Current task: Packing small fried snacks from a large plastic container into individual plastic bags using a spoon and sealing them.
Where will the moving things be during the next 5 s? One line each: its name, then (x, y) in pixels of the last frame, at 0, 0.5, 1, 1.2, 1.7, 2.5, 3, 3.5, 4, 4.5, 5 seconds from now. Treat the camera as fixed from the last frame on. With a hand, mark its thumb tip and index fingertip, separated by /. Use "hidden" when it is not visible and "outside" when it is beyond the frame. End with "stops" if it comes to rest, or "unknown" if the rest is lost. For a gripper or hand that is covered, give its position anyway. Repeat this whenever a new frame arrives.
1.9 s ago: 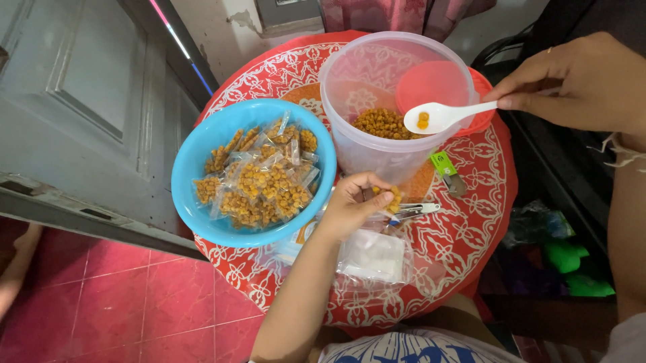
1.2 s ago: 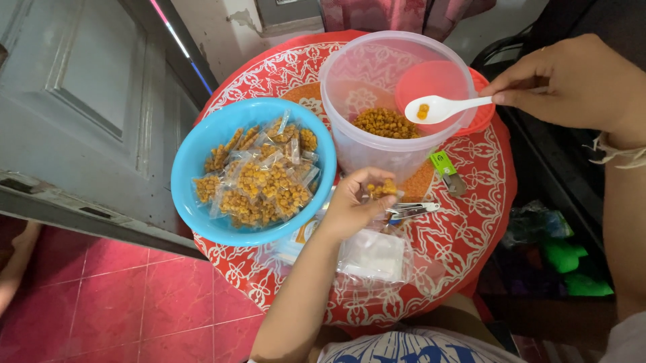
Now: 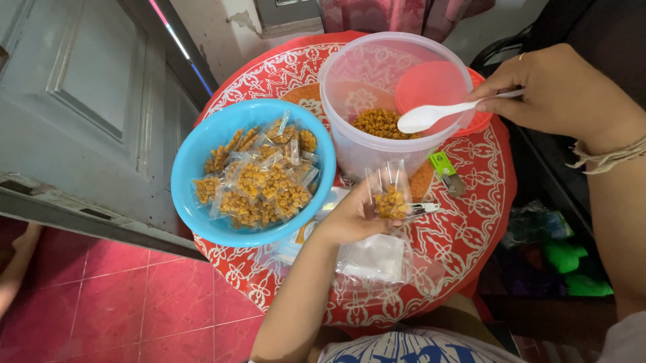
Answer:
white plastic spoon: (438, 113) (417, 136) (404, 132) stops
small clear bag of fried snacks: (390, 198) (392, 196) (389, 200) (400, 207) (395, 208) (400, 212) (399, 216) (404, 220) (403, 222) (399, 216) (396, 220)
left hand: (397, 227)/(401, 180) (396, 212)/(406, 186) (402, 211)/(397, 185) (401, 199)/(397, 190) (396, 196)/(392, 190) (398, 200)/(396, 191) (391, 189)/(391, 181) (394, 194)/(397, 187) (396, 200)/(398, 190) (387, 196)/(388, 185) (395, 196)/(393, 190)
right hand: (482, 107)/(468, 98) (456, 126)/(460, 117) (396, 189)/(397, 188) (401, 188)/(403, 194) (398, 191)/(398, 193) (406, 183)/(406, 191) (407, 189)/(405, 180) (416, 194)/(413, 188) (428, 187)/(412, 190) (406, 193)/(406, 183) (403, 197)/(403, 188)

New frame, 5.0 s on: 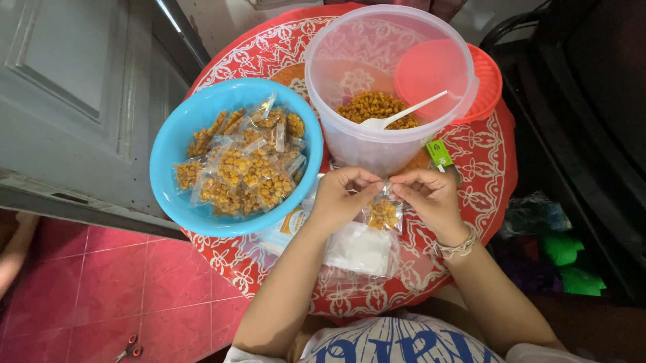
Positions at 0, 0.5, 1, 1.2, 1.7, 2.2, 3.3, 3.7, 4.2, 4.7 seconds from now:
small clear bag of fried snacks: (383, 210) (386, 209) (386, 208) (385, 208) (383, 206) (384, 207) (385, 208) (380, 209) (377, 199) (373, 183)
left hand: (382, 185)/(381, 178) (378, 188)/(379, 177) (376, 190)/(378, 178) (378, 187)/(382, 179) (379, 184)/(382, 178) (375, 183)/(380, 175) (378, 189)/(383, 176) (380, 191)/(384, 174) (379, 184)/(380, 167) (393, 187)/(392, 168)
right hand: (392, 186)/(392, 177) (395, 183)/(395, 174) (394, 184)/(396, 175) (395, 183)/(396, 176) (394, 183)/(395, 177) (397, 181)/(397, 176) (399, 186)/(398, 188) (400, 190)/(396, 188) (396, 184)/(394, 182) (404, 181)/(402, 177)

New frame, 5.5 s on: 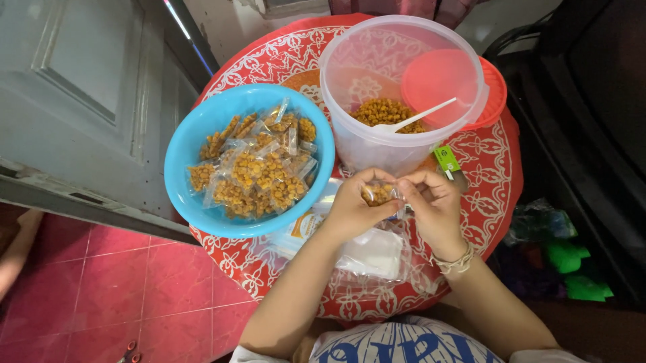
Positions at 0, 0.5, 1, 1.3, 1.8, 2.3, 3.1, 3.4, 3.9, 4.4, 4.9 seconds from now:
small clear bag of fried snacks: (381, 194) (379, 195) (381, 198) (380, 198) (383, 195) (377, 185) (380, 182) (388, 187) (392, 190) (393, 189) (399, 188)
metal stapler with blue tip: (408, 209) (412, 209) (418, 200) (407, 197) (409, 193) (407, 196) (411, 192) (409, 208) (407, 215) stops
left hand: (401, 205)/(394, 182) (395, 210)/(394, 179) (397, 210)/(394, 181) (395, 209)/(392, 179) (402, 214)/(396, 185) (391, 199)/(386, 172) (388, 179)/(388, 172) (388, 182)/(383, 174) (391, 178)/(388, 174) (386, 175)/(386, 181) (395, 188)/(392, 180)
right hand: (400, 179)/(398, 179) (399, 221)/(397, 198) (434, 181)/(400, 184) (415, 173)/(406, 197) (425, 162)/(416, 190) (413, 167)/(403, 192) (423, 165)/(414, 189) (401, 188)/(411, 195) (402, 186)/(404, 200) (402, 194)/(402, 195) (404, 191)/(402, 190)

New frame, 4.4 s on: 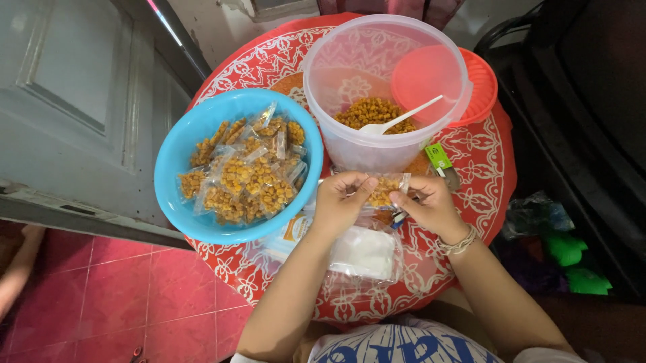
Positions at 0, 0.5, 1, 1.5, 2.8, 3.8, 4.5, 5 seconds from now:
small clear bag of fried snacks: (385, 190) (390, 188) (390, 189) (394, 177) (268, 184) stops
left hand: (375, 176)/(375, 182) (384, 189)/(381, 181) (382, 190)/(380, 181) (366, 172)/(373, 174) (373, 182)/(372, 175) (378, 187)/(376, 176) (383, 184)/(378, 186) (383, 187)/(381, 184)
right hand: (393, 195)/(392, 196) (395, 192)/(393, 191) (389, 192)/(395, 199) (400, 180)/(403, 188) (385, 181)/(386, 174) (397, 187)/(397, 184) (391, 208)/(380, 194) (381, 200)/(379, 199)

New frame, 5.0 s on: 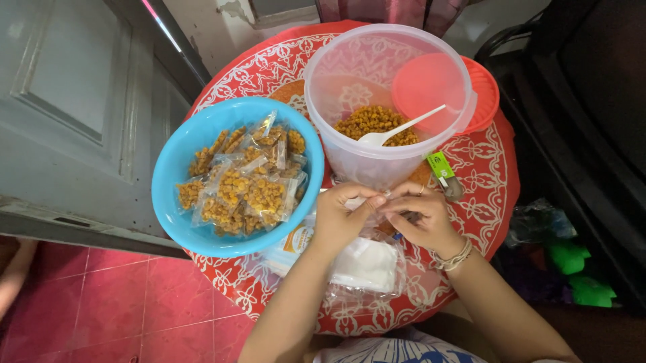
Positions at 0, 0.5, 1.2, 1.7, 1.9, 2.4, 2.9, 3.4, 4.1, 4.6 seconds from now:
white plastic spoon: (395, 131) (395, 131) (395, 131) (384, 136) (368, 123) (395, 141) (359, 112) (345, 111) (343, 104) (393, 157)
small empty clear plastic bag: (382, 204) (381, 205) (374, 202) (386, 217) (392, 218) (392, 216) (393, 217) (392, 217) (393, 216) (399, 212)
large translucent plastic container: (387, 102) (387, 102) (387, 102) (387, 102) (387, 102) (387, 102) (387, 102) (387, 102) (387, 102) (419, 110)
left hand: (386, 198)/(384, 196) (384, 194)/(382, 199) (380, 196)/(377, 195) (395, 219)/(393, 213) (401, 224)/(397, 217) (397, 218)/(393, 210) (399, 218)/(395, 210) (399, 218)/(395, 211) (395, 217)/(394, 210) (390, 212)/(399, 212)
right hand: (384, 212)/(383, 211) (384, 207)/(390, 215) (445, 175)/(439, 168) (417, 141)/(418, 135) (392, 114)/(391, 115) (397, 135)/(392, 139) (353, 88)/(363, 94) (351, 92)/(358, 100) (356, 100)/(362, 95) (385, 130)/(396, 140)

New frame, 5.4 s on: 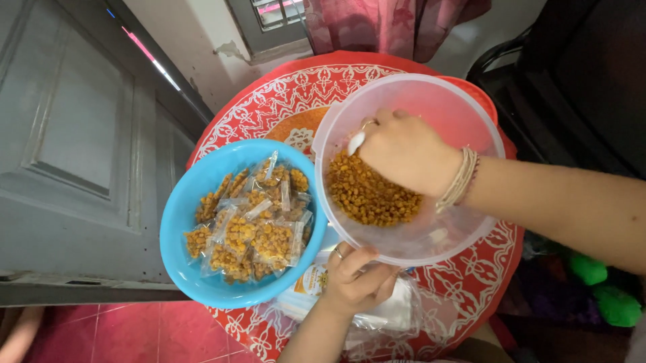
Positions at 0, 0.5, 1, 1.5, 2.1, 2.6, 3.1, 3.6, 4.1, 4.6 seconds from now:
white plastic spoon: (356, 142) (386, 186) (368, 196) (402, 206) (409, 178) (402, 183) (401, 180) (399, 143) (476, 178) (460, 228)
small empty clear plastic bag: hidden hidden hidden hidden hidden hidden (379, 234) (380, 238) (380, 245) (388, 252)
large translucent plastic container: (409, 169) (409, 172) (413, 172) (419, 173) (409, 170) (396, 160) (388, 142) stops
left hand: (388, 263)/(393, 268) (392, 266)/(398, 272) (395, 262)/(397, 270) (398, 271)/(398, 273) (399, 267)/(395, 273) (402, 255)/(399, 249) (380, 235)/(377, 232) (385, 237)/(375, 235) (390, 245)/(381, 238) (393, 252)/(387, 244)
right hand: (372, 144)/(371, 150) (404, 169)/(410, 176) (387, 180)/(394, 186) (410, 194)/(418, 199) (422, 167)/(427, 171) (427, 161)/(434, 169) (418, 163)/(409, 170) (442, 125)/(418, 132) (530, 163)/(502, 162) (503, 217)/(481, 216)

